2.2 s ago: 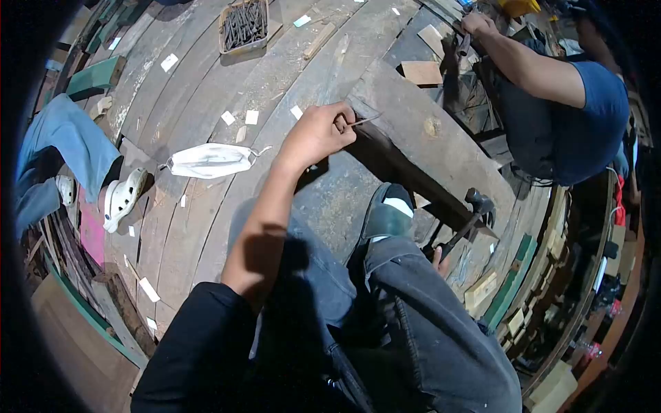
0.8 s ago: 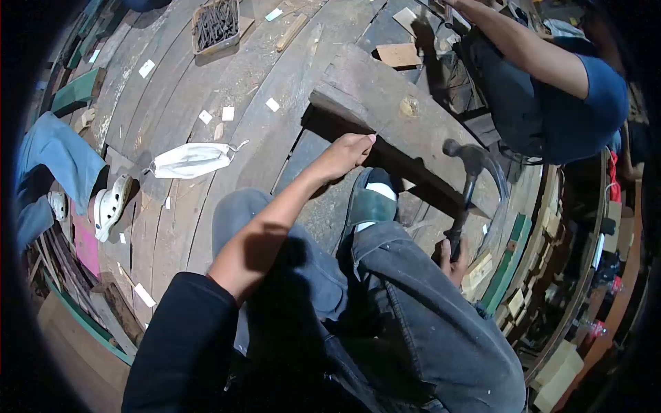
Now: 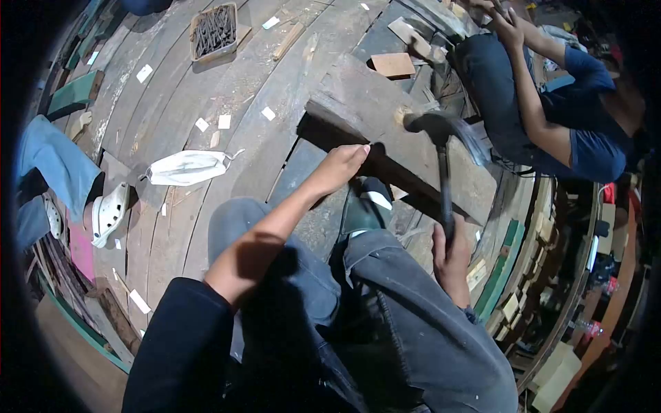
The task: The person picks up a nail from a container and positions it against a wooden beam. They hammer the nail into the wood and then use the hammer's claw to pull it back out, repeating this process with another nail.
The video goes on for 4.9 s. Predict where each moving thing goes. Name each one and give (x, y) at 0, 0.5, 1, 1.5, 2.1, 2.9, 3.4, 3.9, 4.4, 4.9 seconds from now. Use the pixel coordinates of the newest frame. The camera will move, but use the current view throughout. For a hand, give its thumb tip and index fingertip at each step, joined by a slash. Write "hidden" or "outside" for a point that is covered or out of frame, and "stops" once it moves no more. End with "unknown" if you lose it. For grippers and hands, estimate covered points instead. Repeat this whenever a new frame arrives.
claw hammer: (445, 173) (426, 174) (458, 167) (472, 167) (424, 169) (460, 190) (456, 193) (464, 176) (419, 176) (440, 162)
right hand: (437, 225)/(444, 215) (430, 221)/(438, 211) (443, 217)/(451, 209) (444, 219)/(453, 211) (428, 221)/(435, 207) (448, 225)/(452, 224) (437, 232)/(438, 236) (436, 222)/(444, 216) (429, 222)/(437, 215) (436, 214)/(445, 207)

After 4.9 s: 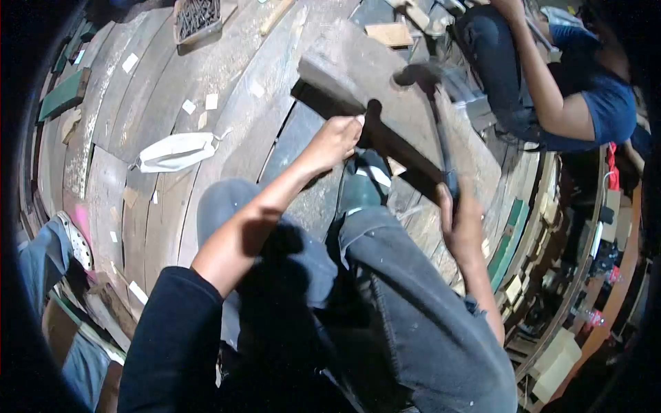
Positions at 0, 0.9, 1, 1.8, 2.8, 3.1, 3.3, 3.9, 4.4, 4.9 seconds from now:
claw hammer: (441, 134) (458, 143) (463, 158) (443, 191) (443, 191) (440, 188) (430, 194) (449, 176) (446, 172) (478, 164)
long thin nail: (364, 116) (370, 112) (373, 108) (394, 135) (399, 130) (401, 126) (404, 125) (402, 125) stops
left hand: (364, 118)/(352, 140) (365, 118)/(356, 129) (366, 118)/(358, 123) (381, 134)/(368, 152) (391, 133)/(381, 145) (394, 131)/(386, 139) (395, 130)/(387, 137) (394, 129)/(385, 140) stops
right hand: (438, 191)/(448, 183) (444, 193)/(452, 187) (448, 200)/(457, 195) (451, 199)/(466, 186) (449, 192)/(462, 184) (425, 233)/(434, 227) (416, 230)/(416, 226) (442, 230)/(442, 228) (448, 224)/(453, 220) (463, 220)/(462, 221)

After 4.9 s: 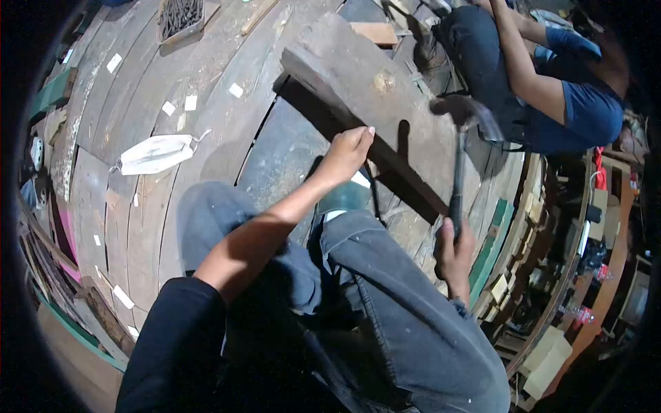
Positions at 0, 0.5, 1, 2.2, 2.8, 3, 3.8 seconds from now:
claw hammer: (460, 165) (480, 173) (500, 179) (442, 183) (468, 177) (475, 176) (454, 171)
right hand: (444, 222)/(443, 223) (448, 226)/(447, 224) (444, 234)/(442, 230) (434, 236)/(432, 235) (442, 232)/(436, 233) (445, 234)/(439, 233) (435, 231)/(433, 231)

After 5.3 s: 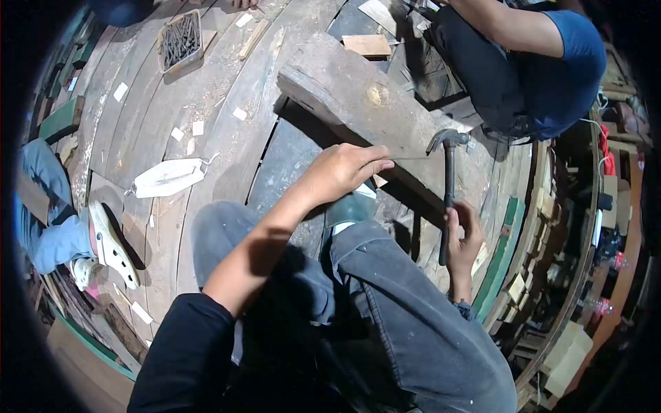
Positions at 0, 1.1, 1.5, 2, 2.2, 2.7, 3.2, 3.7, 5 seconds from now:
long thin nail: (407, 158) (402, 198) hidden hidden hidden hidden hidden hidden hidden
left hand: (386, 166)/(381, 161) (387, 187)/(381, 181) (240, 69)/(249, 76) (161, 42)/(167, 44) (164, 39)/(163, 43) (196, 45)/(192, 48) (198, 47)/(197, 47) (206, 44)/(199, 42) (291, 64)/(305, 65)
right hand: (452, 212)/(455, 202) (418, 212)/(424, 208) (403, 233)/(407, 234) (393, 247)/(395, 245) (392, 246)/(394, 245) (388, 249)/(389, 246) (387, 253)/(388, 250) (386, 252)/(386, 249) (392, 213)/(392, 203)

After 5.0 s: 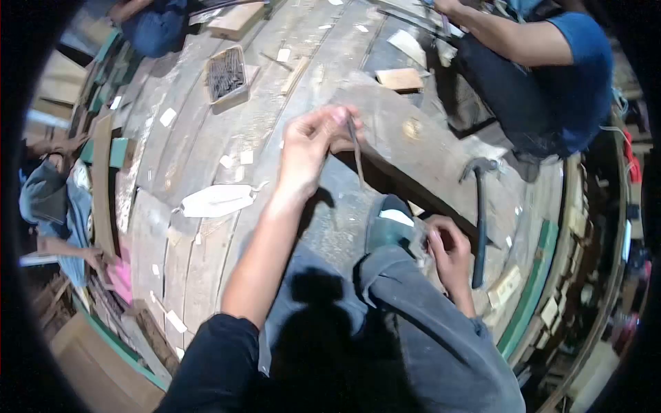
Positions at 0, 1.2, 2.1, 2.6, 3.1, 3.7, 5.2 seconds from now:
claw hammer: (481, 212) (482, 207) (454, 220) (457, 225) (460, 225) (456, 225) (519, 202)
long rusty nail: (356, 153) (408, 178) (399, 191) hidden hidden hidden (428, 161)
left hand: (335, 108)/(347, 107) (401, 186)/(398, 183) (399, 173)/(392, 166) (380, 197)/(385, 186) (380, 191)/(386, 185) (381, 191)/(388, 187) (415, 163)/(410, 154)
right hand: (426, 238)/(426, 229) (469, 255)/(484, 246) (441, 277)/(444, 276) (441, 278)/(445, 273) (443, 276)/(446, 273) (439, 275)/(442, 271) (481, 266)/(489, 247)

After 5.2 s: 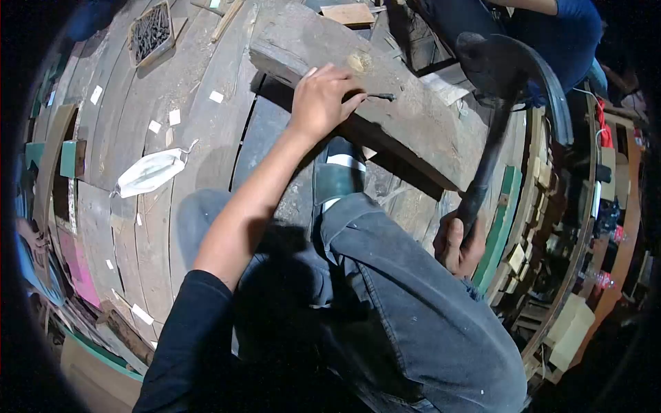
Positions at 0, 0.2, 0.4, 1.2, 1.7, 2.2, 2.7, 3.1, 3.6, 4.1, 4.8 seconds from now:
claw hammer: (492, 145) (442, 141) (423, 155) (445, 154) (455, 158) (440, 155) (447, 156) (485, 153) (487, 157) (451, 168) (452, 169)
long rusty nail: (379, 96) (378, 95) (379, 96) (379, 107) (380, 107) (379, 106) (378, 107) (379, 107) (378, 108) (379, 109) (419, 169)
left hand: (364, 98)/(357, 89) (362, 95)/(355, 86) (362, 97)/(354, 87) (364, 103)/(358, 94) (364, 102)/(357, 93) (363, 102)/(359, 94) (361, 102)/(357, 93) (361, 104)/(358, 94) (361, 107)/(358, 96) (361, 107)/(359, 94) (401, 161)/(402, 150)
right hand: (451, 217)/(458, 195) (429, 211)/(439, 193) (420, 216)/(425, 201) (432, 217)/(435, 204) (429, 221)/(434, 206) (426, 219)/(431, 205) (427, 219)/(432, 205) (445, 222)/(449, 206) (453, 224)/(457, 203) (432, 218)/(439, 209) (429, 187)/(434, 172)

